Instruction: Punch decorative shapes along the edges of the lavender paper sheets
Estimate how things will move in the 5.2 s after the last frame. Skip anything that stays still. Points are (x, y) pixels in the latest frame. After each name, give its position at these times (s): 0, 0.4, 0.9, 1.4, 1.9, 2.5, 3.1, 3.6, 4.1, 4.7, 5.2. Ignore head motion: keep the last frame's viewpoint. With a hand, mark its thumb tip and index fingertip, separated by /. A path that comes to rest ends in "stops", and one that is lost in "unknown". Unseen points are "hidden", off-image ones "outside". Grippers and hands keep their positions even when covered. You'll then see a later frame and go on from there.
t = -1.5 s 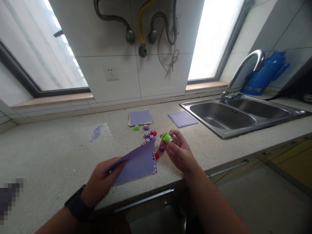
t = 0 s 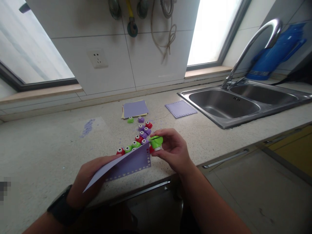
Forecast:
green craft punch: (156, 143) (153, 143) (151, 145) (149, 145) (146, 150) (145, 151) stops
left hand: (111, 167)/(118, 159) (112, 167)/(119, 159) (116, 167)/(119, 167) (115, 165)/(120, 164) (114, 158)/(120, 161) (117, 162)/(116, 163) (119, 163)/(119, 159) (113, 164)/(113, 163) (114, 163)/(114, 160) (114, 163)/(113, 161) (112, 162)/(114, 156)
right hand: (151, 157)/(158, 136) (149, 159)/(153, 135) (149, 160)/(149, 138) (149, 151)/(149, 140) (147, 151)/(149, 150) (145, 152)/(145, 153) stops

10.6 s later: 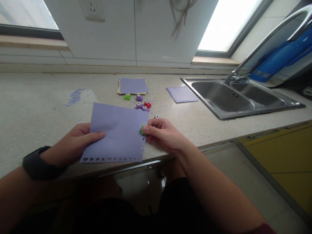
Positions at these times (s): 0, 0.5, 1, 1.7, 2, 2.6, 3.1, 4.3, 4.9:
lavender paper sheet with punched edges: (117, 133) (117, 133) (117, 133) (117, 133) (119, 134) (123, 134) (105, 112) (109, 115) (108, 114)
green craft punch: (143, 130) (141, 131) (142, 131) (155, 125) (165, 125) (159, 129) (161, 129) (160, 128) (154, 135)
left hand: (108, 134)/(111, 131) (109, 135)/(112, 130) (109, 135)/(112, 131) (107, 133)/(108, 129) (107, 132)/(110, 129) (109, 130)/(114, 124) (95, 115)/(97, 108) stops
right hand: (142, 129)/(149, 135) (140, 129)/(148, 137) (140, 128)/(147, 137) (155, 120)/(151, 126) (162, 122)/(161, 124) (159, 126)/(157, 126) (166, 120)/(163, 119) (164, 127)/(162, 118) (161, 132)/(157, 132)

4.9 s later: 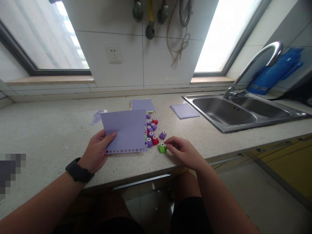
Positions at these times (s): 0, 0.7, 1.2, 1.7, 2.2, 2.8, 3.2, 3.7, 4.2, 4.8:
lavender paper sheet with punched edges: (126, 131) (127, 133) (127, 133) (127, 134) (128, 134) (128, 134) (128, 134) (127, 134) (128, 135) (119, 127)
green craft punch: (162, 148) (163, 148) (164, 141) (163, 141) (162, 138) stops
right hand: (168, 146)/(165, 146) (166, 151)/(162, 144) (169, 145)/(165, 139) (167, 147)/(167, 146) (167, 146)/(163, 142) (166, 146)/(160, 139) (167, 147)/(161, 140) (167, 146)/(163, 142) stops

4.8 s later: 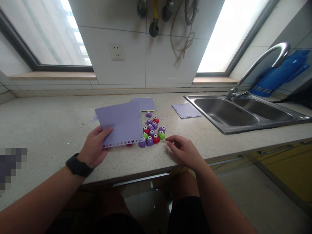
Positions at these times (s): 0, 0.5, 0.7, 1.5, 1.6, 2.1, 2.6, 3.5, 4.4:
lavender paper sheet with punched edges: (120, 124) (124, 128) (124, 128) (129, 134) (131, 135) (133, 141) (133, 143) stops
purple craft punch: (152, 133) (152, 133) (152, 133) (157, 119) (161, 118) (172, 123) (169, 128) (169, 129) (166, 129)
left hand: (116, 128)/(116, 123) (117, 129)/(118, 123) (118, 129)/(118, 123) (120, 132)/(122, 127) (121, 133)/(123, 128) (123, 137)/(122, 136) (121, 138)/(122, 138) stops
right hand: (169, 143)/(165, 142) (162, 128)/(159, 128) (154, 131)/(150, 133) (159, 120)/(159, 120) (164, 118)/(165, 117) (168, 130)/(175, 118) (165, 136)/(171, 121) (164, 137)/(170, 122) (162, 138)/(165, 123)

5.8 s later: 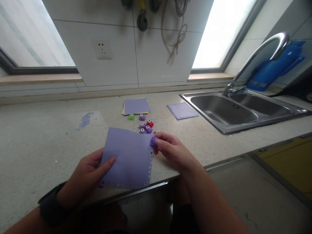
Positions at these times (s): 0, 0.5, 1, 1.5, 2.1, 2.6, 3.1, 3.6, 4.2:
right hand: (155, 142)/(153, 142) (157, 142)/(156, 145) (154, 143)/(154, 147) stops

